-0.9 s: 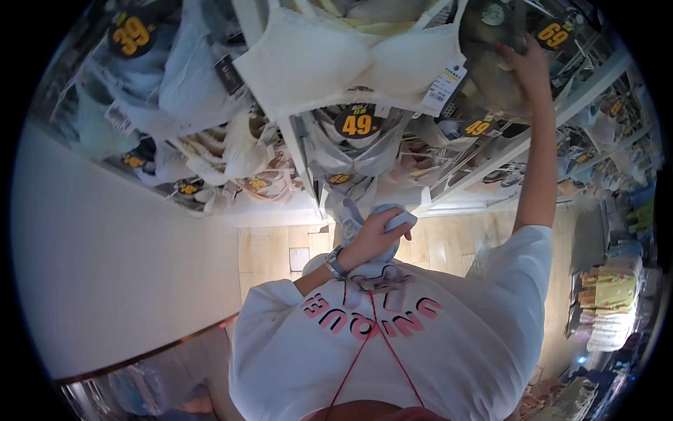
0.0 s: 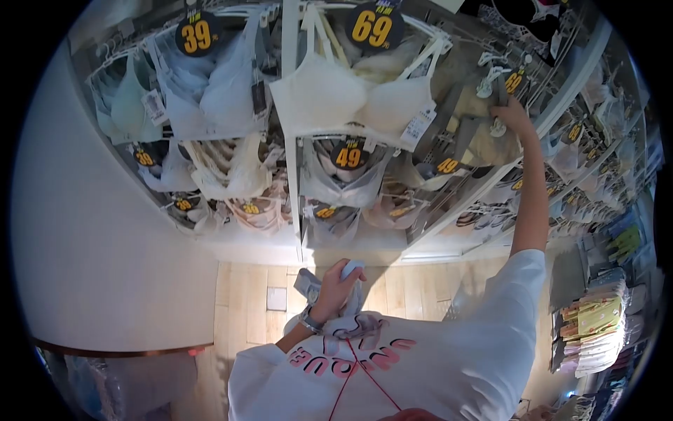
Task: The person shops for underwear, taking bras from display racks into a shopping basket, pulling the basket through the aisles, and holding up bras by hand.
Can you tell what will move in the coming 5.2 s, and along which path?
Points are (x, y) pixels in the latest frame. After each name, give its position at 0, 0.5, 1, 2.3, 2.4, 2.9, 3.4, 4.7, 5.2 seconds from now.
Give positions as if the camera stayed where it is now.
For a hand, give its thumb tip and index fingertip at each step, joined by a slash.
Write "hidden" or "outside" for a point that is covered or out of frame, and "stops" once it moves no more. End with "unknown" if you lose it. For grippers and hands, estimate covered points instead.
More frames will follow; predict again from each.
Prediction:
light blue-grey bra on hanger: (334, 295) (345, 265) (357, 253) (348, 254) (339, 260) (322, 313) (286, 337) (213, 331) (231, 331)
olive-brown bra with round stickers: (492, 132) (473, 124) (487, 132) (468, 123) (467, 121) (462, 118) stops
left hand: (360, 270)/(360, 271) (368, 245)/(368, 247) (378, 237)/(377, 239) (373, 240)/(370, 241) (372, 243)/(370, 245) (361, 294)/(359, 289) (318, 324)/(319, 319) (197, 318)/(200, 312) (179, 324)/(179, 309)
right hand: (493, 109)/(498, 98) (471, 98)/(473, 97) (489, 110)/(490, 105) (466, 90)/(478, 82) (465, 89)/(479, 79) (454, 127)/(464, 109) (329, 215)/(326, 196) (242, 299)/(241, 295) (335, 315)/(330, 304)

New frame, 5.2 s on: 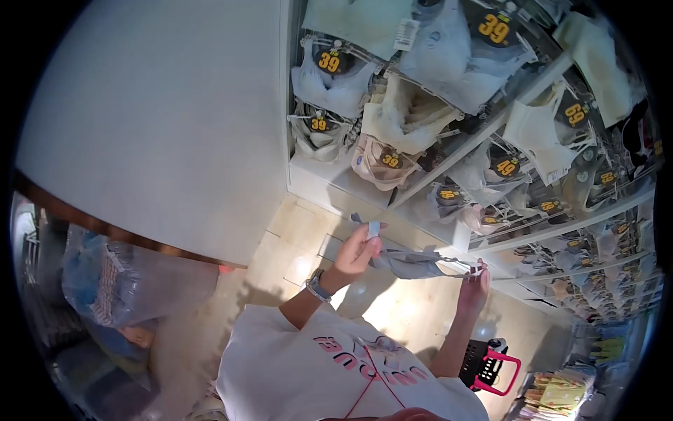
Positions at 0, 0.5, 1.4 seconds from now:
light blue-grey bra on hanger: (408, 263) (504, 316) (562, 314)
left hand: (376, 241)/(383, 226) (541, 387)/(570, 367) (596, 308)/(599, 308)
right hand: (486, 274)/(483, 264) (538, 352)/(535, 349) (552, 368)/(551, 363)

